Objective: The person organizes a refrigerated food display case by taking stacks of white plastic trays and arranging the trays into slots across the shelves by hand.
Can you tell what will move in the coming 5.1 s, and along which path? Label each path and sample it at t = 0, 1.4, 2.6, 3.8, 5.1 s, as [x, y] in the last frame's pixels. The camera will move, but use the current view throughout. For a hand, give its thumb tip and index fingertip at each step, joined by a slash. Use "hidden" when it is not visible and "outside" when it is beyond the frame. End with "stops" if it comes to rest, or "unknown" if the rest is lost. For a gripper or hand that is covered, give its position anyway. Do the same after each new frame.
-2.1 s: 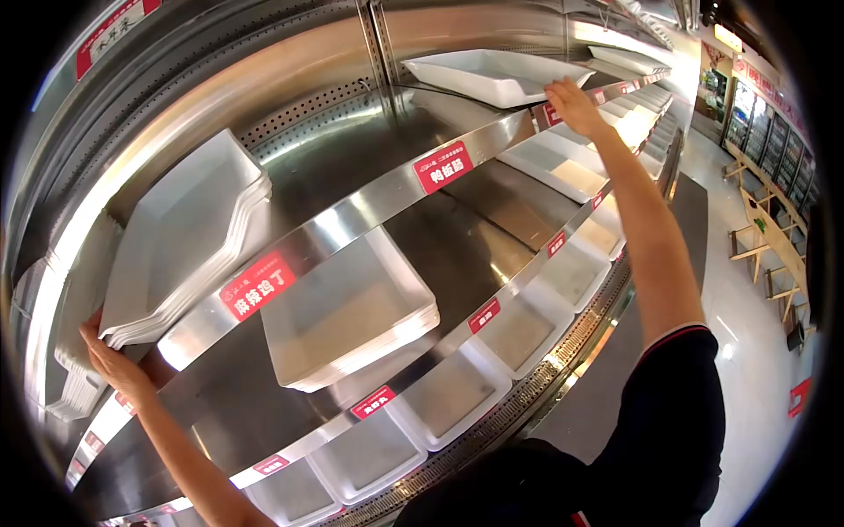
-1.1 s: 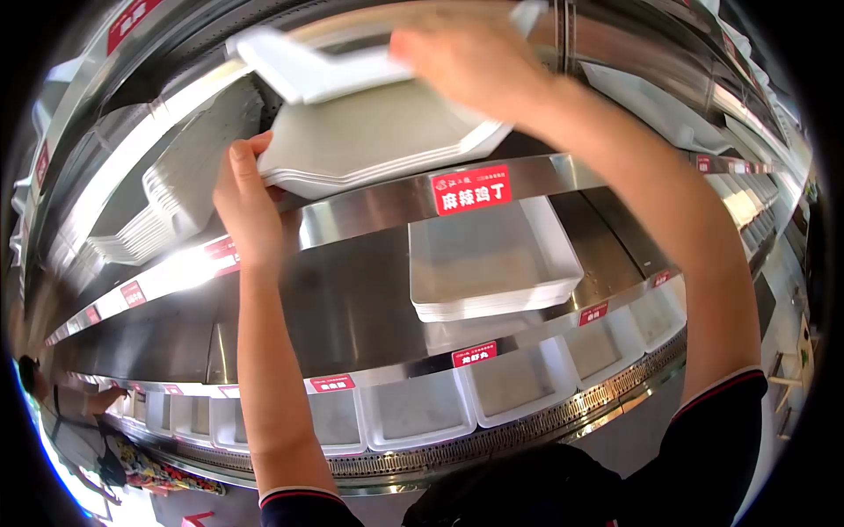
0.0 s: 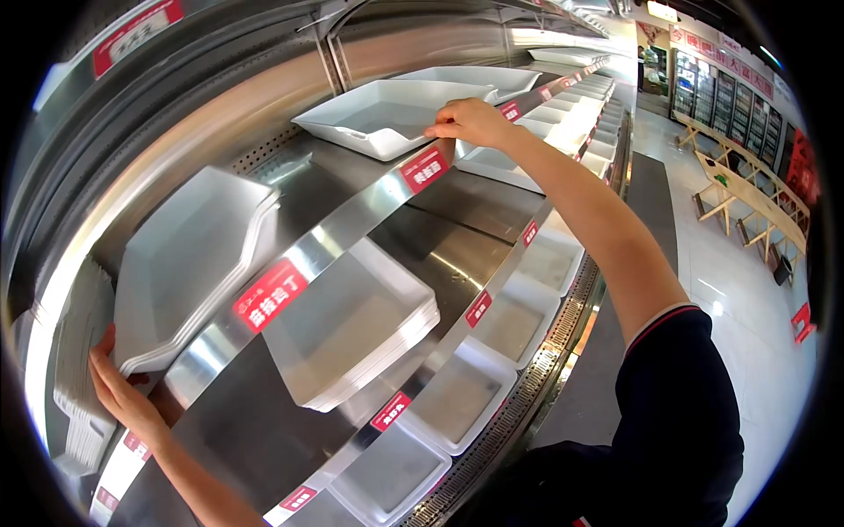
white scoop-front tray: [389, 116] [486, 74] stops
white scoop-front tray: [191, 263] [181, 253] [368, 136] [426, 96] [426, 96]
white scoop-front tray: hidden hidden [186, 249] [172, 273] [360, 133]
white scoop-front tray: hidden hidden hidden [183, 304] [173, 269]
left hand: [94, 353]/[105, 329] [144, 349]/[121, 374] [151, 352]/[127, 361] [159, 342]/[128, 360] [261, 259]/[249, 285]
right hand: [426, 135]/[441, 131] [460, 50]/[449, 38] [442, 137]/[451, 123] [211, 256]/[212, 254] [410, 156]/[425, 142]

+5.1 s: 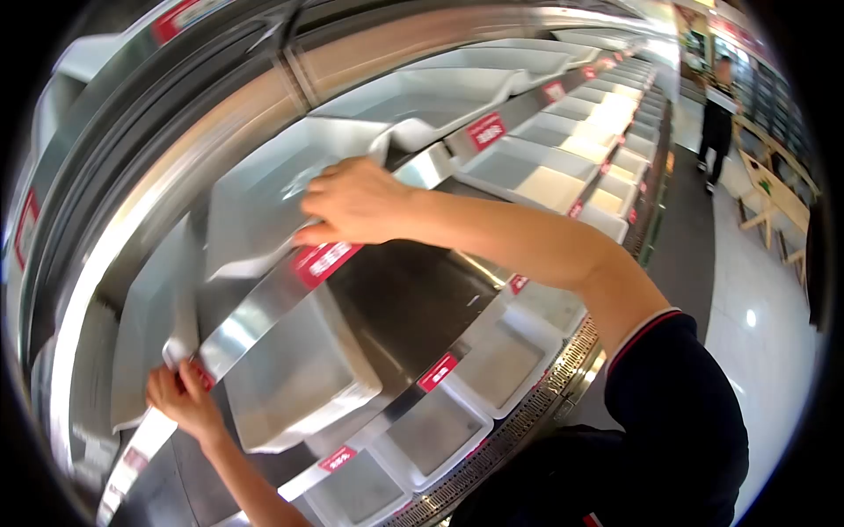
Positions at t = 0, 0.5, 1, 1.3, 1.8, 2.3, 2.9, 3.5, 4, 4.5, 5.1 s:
white scoop-front tray: [488, 66] [488, 66] [488, 66] [488, 66] [488, 66] [591, 39] [598, 41] [588, 44] stops
white scoop-front tray: [415, 103] [491, 67] [518, 66] [547, 49] [548, 45] [577, 49] [577, 49] [575, 48] [578, 44] [543, 57] [559, 51]
white scoop-front tray: [283, 191] [438, 100] [452, 90] [535, 56] [543, 59] [505, 64] [484, 72] [491, 75] [497, 72] [480, 72] [496, 67]
white scoop-front tray: [156, 316] [220, 230] stops
left hand: [180, 360]/[179, 375] [202, 330]/[168, 320] [416, 144]/[381, 144] [531, 91]/[511, 81] [541, 88]/[522, 75] [521, 71]/[500, 80] [513, 74]/[486, 84] [516, 77]/[499, 91] [522, 75]/[508, 82] [536, 69]/[523, 80] [569, 59]/[557, 64]
right hand: [307, 241]/[332, 213] [536, 78]/[534, 67] [570, 73]/[566, 71] [585, 62]/[581, 63] [595, 69]/[590, 64] [605, 53]/[598, 52] [614, 49]/[612, 51] [595, 63]/[591, 60] [606, 55]/[603, 48] [581, 65]/[579, 63] [596, 59]/[591, 55]

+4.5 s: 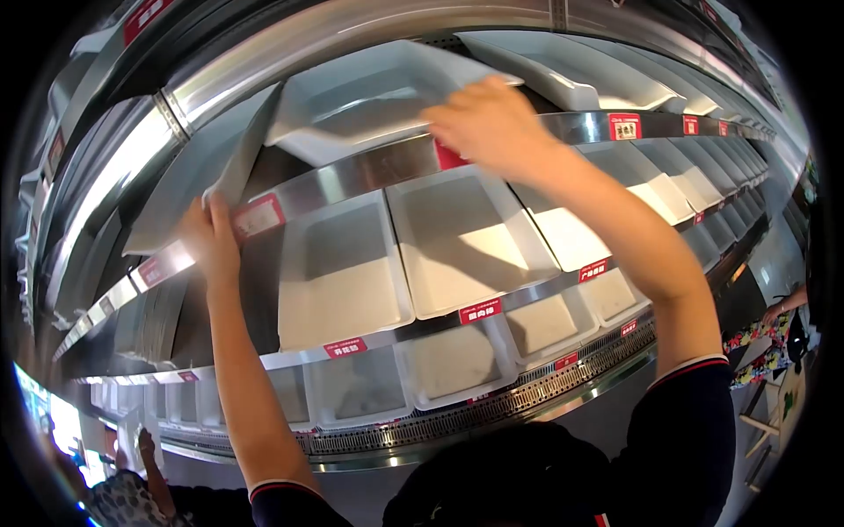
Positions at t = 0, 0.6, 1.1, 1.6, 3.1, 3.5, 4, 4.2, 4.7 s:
white scoop-front tray: [382, 99] [440, 82] [428, 83] [435, 80] [435, 80] [435, 80] hidden hidden hidden
white scoop-front tray: [204, 171] [259, 139] [253, 145] [295, 117] [295, 117] [295, 117] hidden hidden hidden
white scoop-front tray: [137, 218] [137, 218] [137, 218] [137, 218] [188, 194] [149, 218] stops
left hand: [212, 195]/[213, 203] [338, 138]/[312, 148] [250, 192]/[245, 200] [175, 393]/[160, 383] [77, 351]/[76, 345] [76, 356]/[75, 350] [63, 347]/[60, 343] [59, 318]/[56, 317] [47, 306]/[54, 304]
right hand: [439, 133]/[442, 125] [495, 123]/[489, 106] [421, 133]/[427, 123] [363, 144]/[348, 105] [125, 250]/[126, 240] [109, 289]/[118, 272] [82, 303]/[79, 288] [88, 317]/[89, 314] [86, 311]/[89, 310]

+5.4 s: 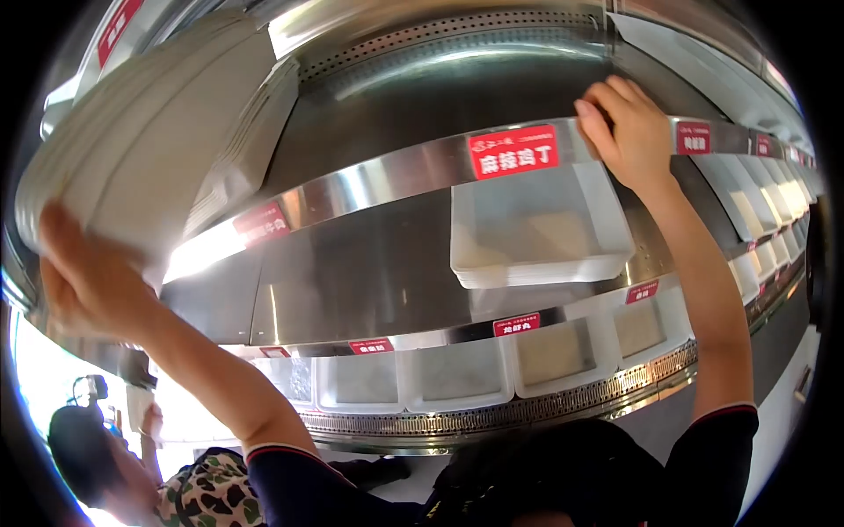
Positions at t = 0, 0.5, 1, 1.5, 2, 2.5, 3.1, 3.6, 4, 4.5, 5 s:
stack of white scoop-front trays: [139, 145] [385, 76] [365, 74] [284, 113] [286, 122] [297, 128] [301, 105] [295, 113] [303, 108] [247, 142] [213, 184]
white scoop-front tray: hidden hidden hidden hidden [288, 97] outside [597, 57] [614, 51] stops
white scoop-front tray: hidden hidden hidden hidden hidden hidden hidden hidden hidden [247, 127] [278, 93]
left hand: [58, 199]/[81, 208] [610, 53]/[519, 64] [515, 78]/[424, 105] [388, 117]/[318, 114] [245, 192]/[231, 193] [248, 190]/[233, 169] [245, 195]/[236, 168] [240, 196]/[233, 175] [238, 183]/[212, 171] [181, 230]/[161, 225] [199, 221]/[193, 220]
right hand: [581, 104]/[597, 110] [693, 82]/[667, 58] [632, 69]/[614, 70] [329, 60]/[326, 48] [270, 140]/[283, 131] outside [681, 116]/[691, 109] [682, 99]/[695, 84] [289, 159]/[307, 148] [192, 219]/[209, 211] [217, 162]/[258, 102]

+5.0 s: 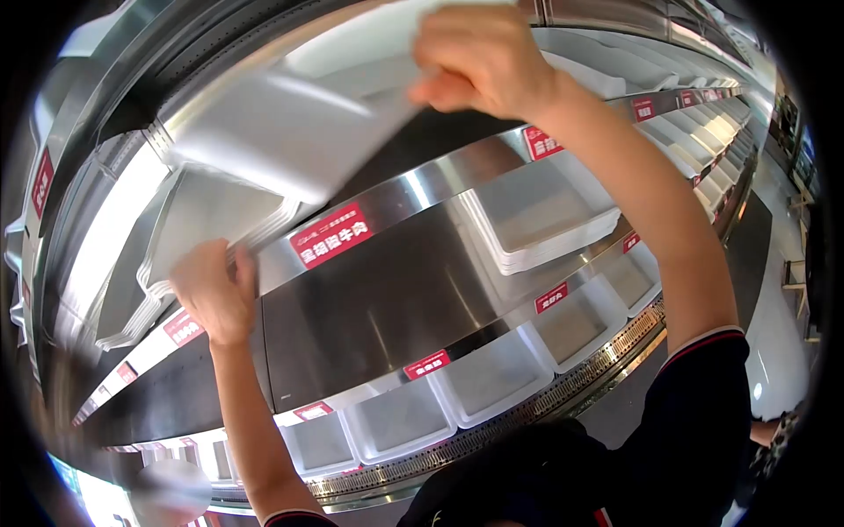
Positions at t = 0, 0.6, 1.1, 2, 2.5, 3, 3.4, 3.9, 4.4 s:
stack of white scoop-front trays: [218, 224] [240, 190] [239, 190] [146, 270] [151, 285] [146, 273] [148, 273] [120, 308] [123, 314]
white scoop-front tray: [316, 105] [466, 83] [455, 80] stops
white scoop-front tray: hidden hidden hidden [153, 246] [137, 183] [325, 140] [335, 139] stops
white scoop-front tray: hidden hidden hidden hidden hidden hidden hidden [108, 313] [82, 301]
left hand: [238, 247]/[228, 247] [236, 252]/[227, 249] [244, 254]/[223, 258] [128, 347]/[117, 340] [134, 346]/[129, 341] [135, 345]/[130, 340] [143, 340]/[128, 344] [120, 362]/[110, 368] [118, 362]/[115, 363]
right hand: [404, 107]/[436, 66] [501, 127]/[523, 120] [279, 251]/[268, 225] [138, 334]/[145, 325] [113, 252]/[112, 240] [302, 220]/[321, 207] [132, 355]/[127, 333] [119, 357]/[122, 347] [72, 318]/[72, 308]

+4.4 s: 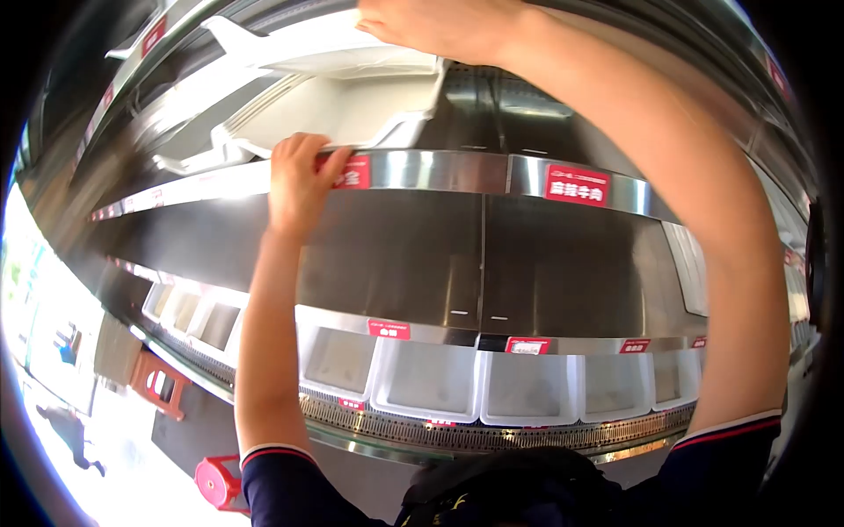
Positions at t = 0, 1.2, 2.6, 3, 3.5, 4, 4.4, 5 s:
stack of white scoop-front trays: [336, 112] [331, 104] [321, 98] [321, 98] [321, 98] hidden hidden hidden
white scoop-front tray: [330, 42] [543, 115] stops
stack of white rectangular trays: [692, 270] [692, 270] [712, 273] [701, 280] [673, 269] [564, 260] [534, 249] [557, 256]
left hand: [340, 149]/[327, 147] [319, 143]/[304, 146] [339, 133]/[322, 141] [324, 126]/[316, 149] [289, 138]/[279, 134] [320, 126]/[326, 149] [290, 136]/[292, 135] [326, 147]/[306, 141]
right hand: [381, 22]/[402, 14] [563, 305]/[563, 290] [703, 289]/[712, 286] [669, 252]/[677, 261] [606, 280]/[620, 290] [429, 314]/[441, 308] [433, 315]/[440, 310] [524, 328]/[554, 318]

